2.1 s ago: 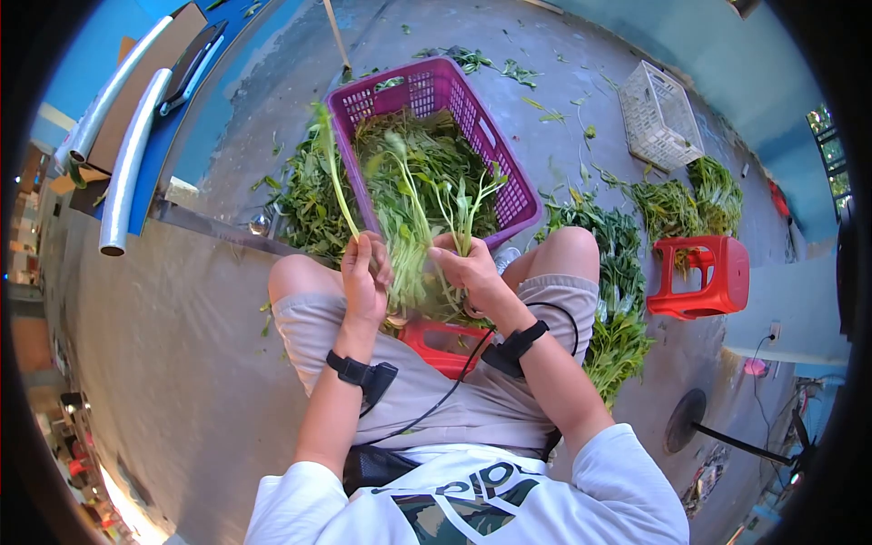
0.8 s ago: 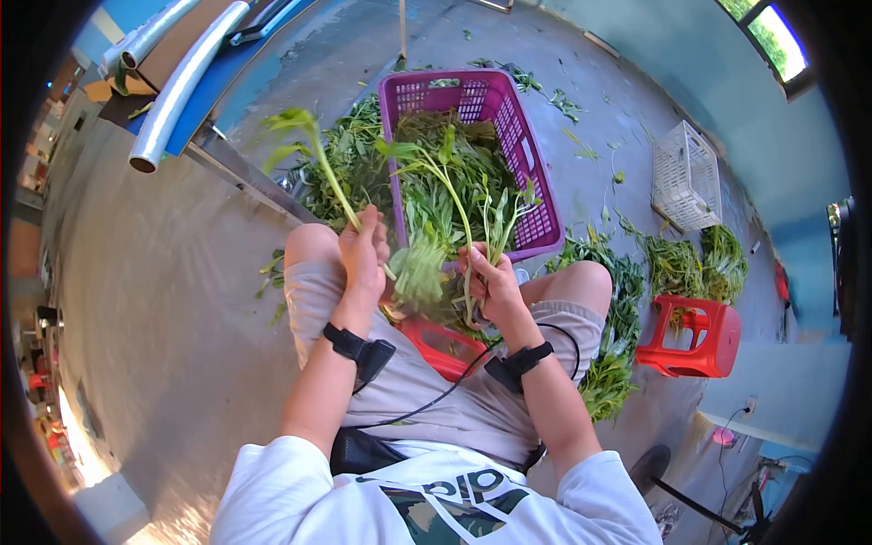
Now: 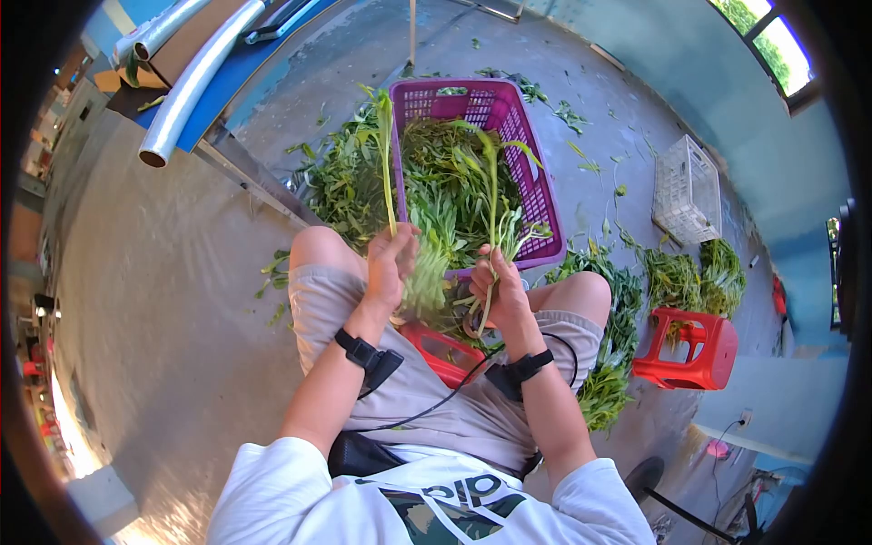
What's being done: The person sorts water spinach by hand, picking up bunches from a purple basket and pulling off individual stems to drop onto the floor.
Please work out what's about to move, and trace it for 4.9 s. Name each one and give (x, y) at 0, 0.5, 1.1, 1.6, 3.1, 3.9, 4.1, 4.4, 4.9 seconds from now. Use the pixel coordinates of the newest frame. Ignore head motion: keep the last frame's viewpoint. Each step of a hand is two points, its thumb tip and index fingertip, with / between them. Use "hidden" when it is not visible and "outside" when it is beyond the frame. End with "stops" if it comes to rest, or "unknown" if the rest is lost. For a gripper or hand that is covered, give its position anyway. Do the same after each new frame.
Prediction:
large bunch of water spinach: (507, 241) (531, 242) (518, 246) (518, 247) (515, 255) (505, 260) (502, 260) (504, 258) (542, 229)
long water spinach stem: (387, 170) (522, 235) (521, 230) (531, 234) (539, 244) (546, 254) (547, 261) (542, 246) (517, 197)
left hand: (406, 228)/(415, 234) (480, 300)/(472, 292) (469, 286)/(461, 278) (483, 310)/(474, 290) (489, 317)/(483, 296) (488, 316)/(478, 300) (487, 317)/(472, 301) (489, 313)/(478, 299) (475, 286)/(478, 286)
right hand: (497, 247)/(482, 250) (508, 246)/(503, 246) (498, 247)/(486, 247) (521, 244)/(513, 250) (511, 246)/(505, 252) (498, 251)/(498, 260) (491, 254)/(492, 261) (494, 253)/(492, 260) (508, 247)/(501, 244)

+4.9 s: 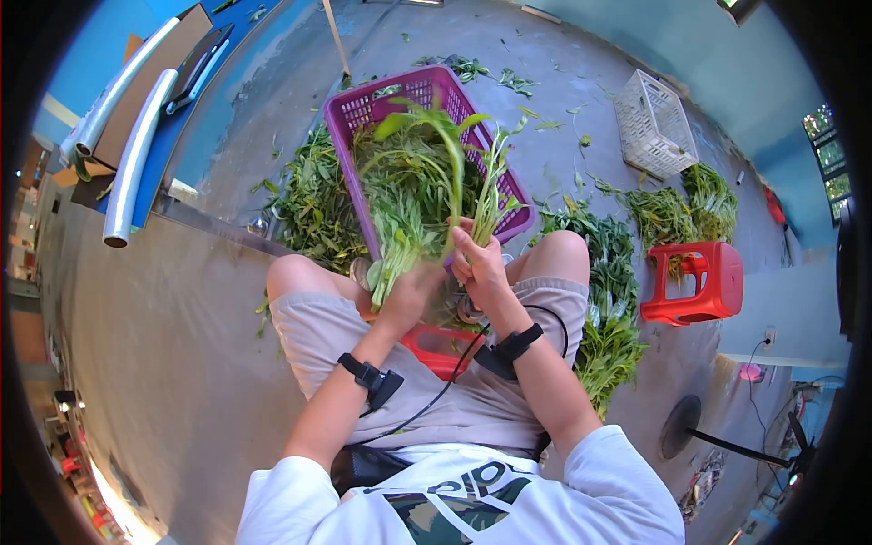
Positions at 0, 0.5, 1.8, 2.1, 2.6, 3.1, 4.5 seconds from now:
large bunch of water spinach: (488, 202) (482, 201) (467, 198) (500, 197) (513, 189) (500, 197) (460, 211)
long water spinach stem: (455, 177) (436, 195) hidden hidden hidden hidden hidden
small bunch of water spinach: hidden hidden hidden hidden (404, 243) (399, 234) (421, 174)
left hand: (438, 275)/(444, 274) (423, 261)/(423, 256) (369, 232)/(377, 230) (419, 254)/(394, 256) (395, 255)/(381, 255) (378, 249)/(365, 250) (407, 261)/(413, 242)
right hand: (457, 229)/(452, 227) (443, 242)/(444, 238) (447, 235)/(456, 254) (479, 208)/(477, 231) (487, 208)/(486, 235) (475, 213)/(478, 238) (420, 255)/(424, 254)

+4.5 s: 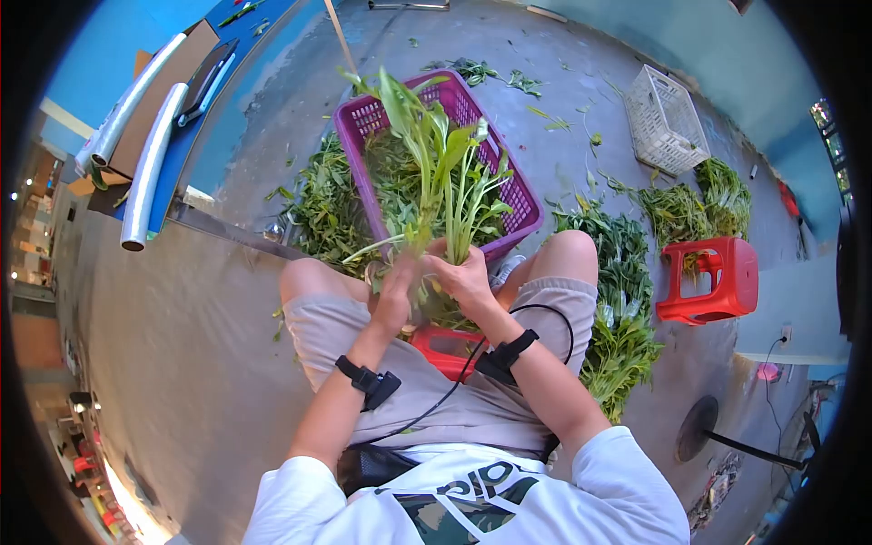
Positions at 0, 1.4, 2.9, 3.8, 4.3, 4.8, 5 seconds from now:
large bunch of water spinach: (463, 211) (449, 221) (432, 213) (443, 209) (458, 204) (460, 203) (533, 198)
small bunch of water spinach: (425, 177) (422, 202) (387, 200) (348, 212) (377, 207) (355, 200) (321, 223)
left hand: (414, 262)/(420, 243) (408, 257)/(418, 249) (407, 258)/(405, 260) (387, 252)/(391, 245) (406, 262)/(406, 255) (392, 250)/(391, 248) (362, 245)/(363, 245)
right hand: (424, 256)/(429, 255) (420, 266)/(426, 250) (410, 280)/(419, 257) (427, 257)/(430, 257) (432, 253)/(439, 254) (439, 248)/(443, 250) (512, 213)/(510, 209)

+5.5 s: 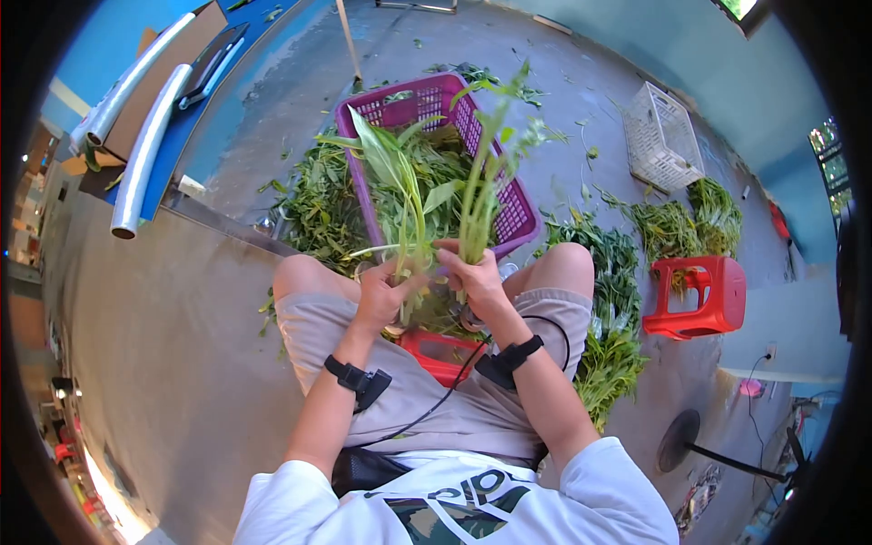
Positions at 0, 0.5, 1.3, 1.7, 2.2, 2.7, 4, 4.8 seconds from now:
large bunch of water spinach: (480, 198) (465, 205) (431, 223) (513, 188) (457, 204) (519, 220) (487, 208) (505, 207)
small bunch of water spinach: (407, 204) (393, 204) (391, 209) (347, 204) (427, 199) (379, 209) (419, 210) (469, 235)
left hand: (424, 278)/(427, 261) (407, 268)/(408, 269) (420, 271)/(416, 268) (376, 246)/(380, 246) (436, 282)/(434, 273) (401, 261)/(407, 252) (421, 271)/(428, 264) (433, 281)/(438, 269)
right hand: (442, 252)/(439, 248) (440, 259)/(439, 263) (415, 288)/(418, 272) (495, 239)/(497, 230) (434, 263)/(435, 258) (495, 225)/(488, 228) (449, 250)/(454, 247) (465, 244)/(468, 240)

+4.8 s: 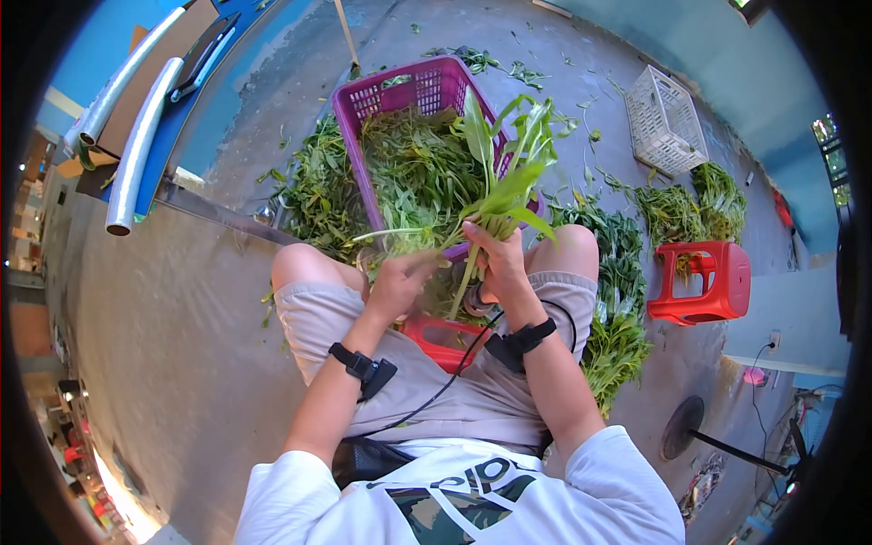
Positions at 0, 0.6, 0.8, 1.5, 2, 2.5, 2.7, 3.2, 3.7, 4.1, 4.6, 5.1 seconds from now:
large bunch of water spinach: (507, 188) (505, 187) (513, 186) (555, 186) (569, 184) (526, 184) (462, 198) (448, 199) (464, 194) (463, 193) (472, 189) (433, 202)
small bunch of water spinach: (470, 218) (468, 218) (466, 218) (473, 224) (374, 198) (385, 197) (395, 201) (379, 201) (341, 207) (372, 200) (394, 208) hidden
left hand: (434, 265)/(439, 253) (433, 264)/(438, 253) (434, 263)/(439, 253) (434, 270)/(438, 261) (384, 232)/(393, 235) (402, 241)/(404, 242) (422, 252)/(419, 242) (395, 236)/(398, 243) (365, 229)/(377, 213) (393, 235)/(412, 233) (400, 238)/(415, 233) (414, 246)/(425, 238)
right hand: (465, 226)/(469, 223) (470, 227)/(473, 222) (483, 221)/(483, 218) (541, 202)/(535, 200) (547, 201)/(538, 202) (489, 224)/(489, 221) (445, 248)/(440, 242) (436, 252)/(428, 246) (446, 241)/(437, 237) (443, 243)/(435, 242) (449, 227)/(442, 235) (413, 265)/(418, 246)

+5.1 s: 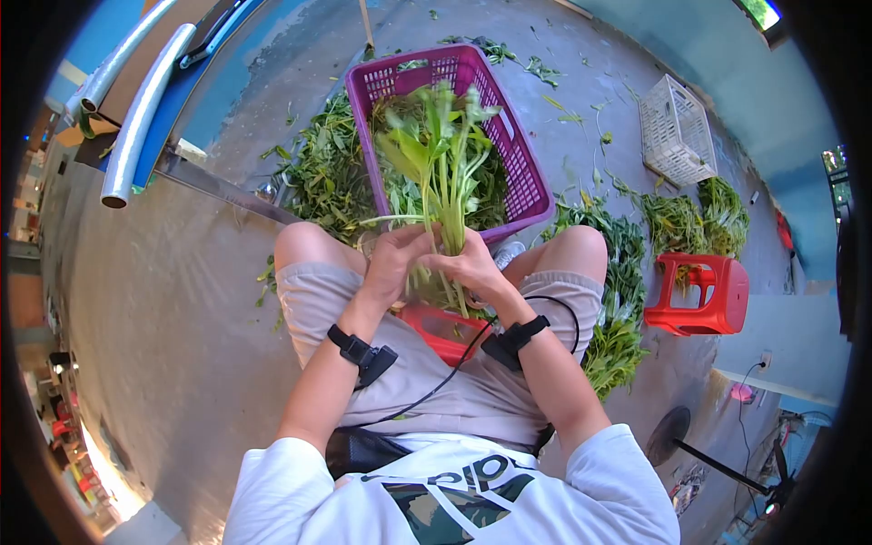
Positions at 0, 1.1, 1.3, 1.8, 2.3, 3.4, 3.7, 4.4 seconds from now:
large bunch of water spinach: (448, 191) (512, 198) (495, 194) (486, 221) (505, 199) (489, 204) (538, 197) (550, 193)
thin water spinach stem: (401, 217) (401, 217) (401, 217) (401, 217) (401, 217) (401, 217) (428, 216) (431, 111)
left hand: (426, 234)/(436, 227) (440, 249)/(446, 244) (440, 246)/(444, 237) (446, 251)/(443, 242) (467, 265)/(459, 238) (484, 298)/(480, 293) (432, 221)/(424, 211) (389, 167)/(392, 175)
right hand: (424, 254)/(430, 235) (485, 207)/(483, 188) (461, 221)/(461, 198) (460, 230)/(459, 219) (465, 220)/(460, 215) (465, 235)/(466, 245) (514, 195)/(514, 213) (514, 192)/(512, 199)

